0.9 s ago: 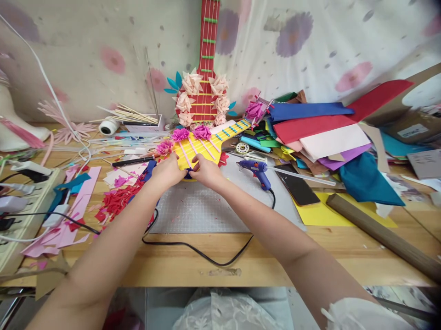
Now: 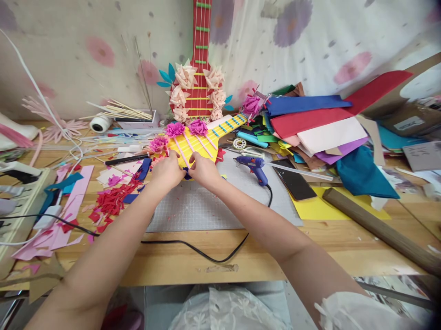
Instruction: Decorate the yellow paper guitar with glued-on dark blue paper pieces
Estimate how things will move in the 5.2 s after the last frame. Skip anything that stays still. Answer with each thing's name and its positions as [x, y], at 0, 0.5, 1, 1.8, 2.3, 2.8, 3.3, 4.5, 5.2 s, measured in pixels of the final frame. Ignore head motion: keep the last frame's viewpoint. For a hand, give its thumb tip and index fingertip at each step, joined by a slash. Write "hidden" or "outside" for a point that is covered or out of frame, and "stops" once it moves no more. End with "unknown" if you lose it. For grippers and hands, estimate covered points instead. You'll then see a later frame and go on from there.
blue hot glue gun: [253, 165] [253, 165] [253, 165] [254, 164] [254, 164] [254, 164] [252, 163] [253, 170] [251, 178]
dark blue paper petal: hidden hidden hidden hidden [224, 188] [223, 185] [219, 180] [219, 180] [217, 177]
left hand: [183, 171]/[177, 157] [169, 160]/[167, 150] [220, 184]/[222, 179] [220, 188]/[225, 182] [221, 191]/[231, 186] [221, 186]/[225, 184] [220, 179]/[214, 180] [220, 178]/[216, 179] [217, 177]/[214, 176]
right hand: [191, 170]/[189, 163] [213, 169]/[210, 163] [241, 183]/[237, 184] [254, 171]/[265, 173] [248, 171]/[255, 167] [249, 171]/[254, 167] [247, 170]/[252, 169] [248, 176]/[246, 180] [244, 184]/[244, 183]

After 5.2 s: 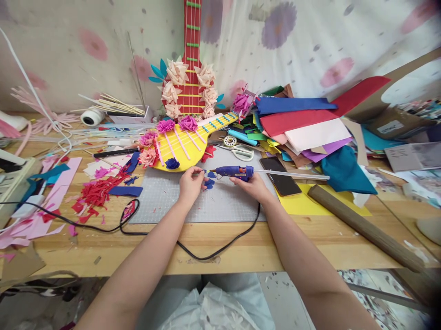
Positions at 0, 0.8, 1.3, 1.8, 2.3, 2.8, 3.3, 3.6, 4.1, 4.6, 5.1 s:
blue hot glue gun: [236, 172] [232, 174] [232, 172] [237, 168] [239, 162] stops
dark blue paper petal: [205, 171] [205, 172] [206, 172] [209, 173] [188, 158] [160, 168] [158, 169] [167, 170] [171, 168] [170, 167] hidden
left hand: [205, 171]/[202, 171] [205, 172]/[203, 171] [205, 172]/[203, 172] [209, 173]/[206, 174] [189, 157]/[185, 157] [160, 167]/[150, 162] [156, 169]/[148, 163] [165, 170]/[158, 163] [169, 169]/[162, 161] [166, 162]/[162, 161] [161, 155]/[156, 150]
right hand: [230, 179]/[232, 179] [227, 180]/[226, 178] [226, 179]/[226, 177] [230, 172]/[231, 172] [233, 166]/[241, 164] [210, 176]/[219, 168] [169, 165]/[167, 148] [174, 164]/[177, 149] [175, 164]/[177, 150] [174, 164]/[177, 151] [201, 166]/[200, 163]

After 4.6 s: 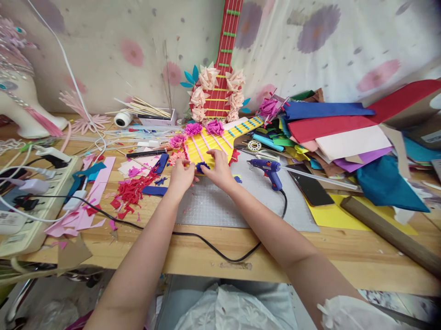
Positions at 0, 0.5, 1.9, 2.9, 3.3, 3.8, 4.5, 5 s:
blue hot glue gun: [267, 168] [267, 168] [267, 168] [267, 168] [268, 166] [263, 177] [261, 177] [264, 174]
left hand: [195, 164]/[190, 162] [193, 157]/[189, 152] [231, 180]/[232, 180] stops
right hand: [203, 166]/[205, 154] [230, 170]/[229, 166] [241, 181]/[241, 175] [261, 184]/[262, 185] [259, 170]/[264, 173] [255, 183]/[258, 187] [253, 184]/[256, 186] [256, 180]/[259, 186]

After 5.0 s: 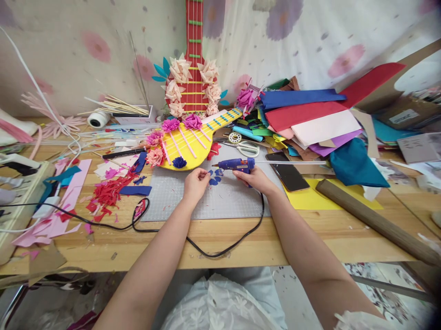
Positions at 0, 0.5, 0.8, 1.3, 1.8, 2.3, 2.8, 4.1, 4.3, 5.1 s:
blue hot glue gun: [239, 165] [246, 156] stops
dark blue paper petal: [211, 172] [210, 165] [206, 160] [205, 156] [197, 157] [186, 159] [184, 162] hidden hidden hidden
left hand: [210, 174]/[209, 176] [210, 168]/[208, 168] [209, 162]/[206, 166] [210, 161]/[210, 161] [184, 159]/[187, 156] [182, 167]/[186, 165] [180, 167]/[184, 167] [182, 146]/[183, 139] [184, 145]/[183, 136] [212, 181]/[210, 181]
right hand: [232, 172]/[238, 178] [239, 161]/[248, 161] [231, 170]/[239, 172] [207, 156]/[210, 157] [199, 154]/[197, 150] [189, 155]/[183, 150] [186, 157]/[180, 154] [226, 167]/[225, 167] [229, 170]/[227, 170] [233, 179]/[234, 179]

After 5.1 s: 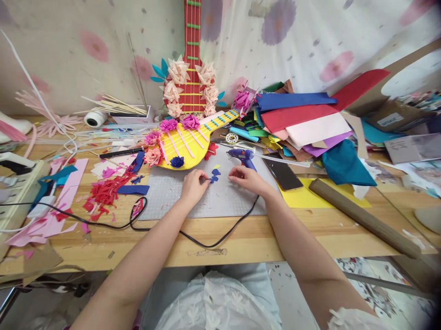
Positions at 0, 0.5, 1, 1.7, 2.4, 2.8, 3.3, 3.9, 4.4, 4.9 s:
blue hot glue gun: [243, 156] [243, 156] [235, 169] [234, 170] [233, 169] [233, 170] [242, 161] [240, 158] stops
dark blue paper petal: [210, 181] [210, 173] [207, 172] [207, 172] [207, 172] [207, 173] [207, 171] [206, 166] [202, 164] [204, 161]
left hand: [210, 180]/[207, 180] [210, 176]/[209, 174] [207, 174]/[205, 171] [206, 173]/[204, 171] [207, 174]/[205, 171] [207, 174]/[205, 171] [207, 172]/[204, 168] [208, 168]/[203, 167] [203, 167]/[198, 164] [194, 168]/[186, 159]
right hand: [229, 178]/[230, 178] [240, 166]/[245, 164] [231, 177]/[231, 176] [230, 178]/[227, 173] [228, 178]/[224, 172] [228, 179]/[225, 173] [236, 166]/[238, 165] [233, 173]/[243, 175] [204, 166]/[207, 166] [206, 160]/[208, 161]

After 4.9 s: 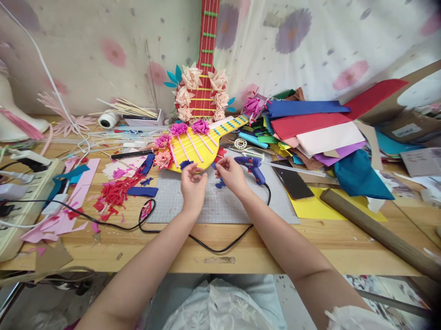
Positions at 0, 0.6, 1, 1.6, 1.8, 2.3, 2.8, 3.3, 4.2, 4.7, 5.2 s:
blue hot glue gun: [251, 164] [251, 164] [251, 164] [251, 164] [251, 164] [251, 164] [251, 164] [250, 164] [249, 164] [246, 174] [244, 174]
dark blue paper petal: [214, 166] [194, 171] [192, 168] [193, 168] hidden hidden hidden hidden hidden hidden hidden
dark blue paper petal: hidden hidden hidden hidden hidden [219, 185] [219, 185] [219, 184] [217, 176] stops
left hand: [204, 172]/[196, 163] [189, 167]/[183, 143] [188, 166]/[182, 143] [188, 173]/[184, 148] [186, 171]/[184, 146] [204, 176]/[210, 167] [219, 188]/[219, 184] [217, 187]/[219, 182] [216, 178]/[216, 177] stops
right hand: [215, 164]/[218, 165] [197, 173]/[202, 165] [195, 170]/[198, 161] [197, 165]/[199, 161] [197, 164]/[200, 161] [229, 177]/[230, 177] [256, 190]/[258, 191] unknown

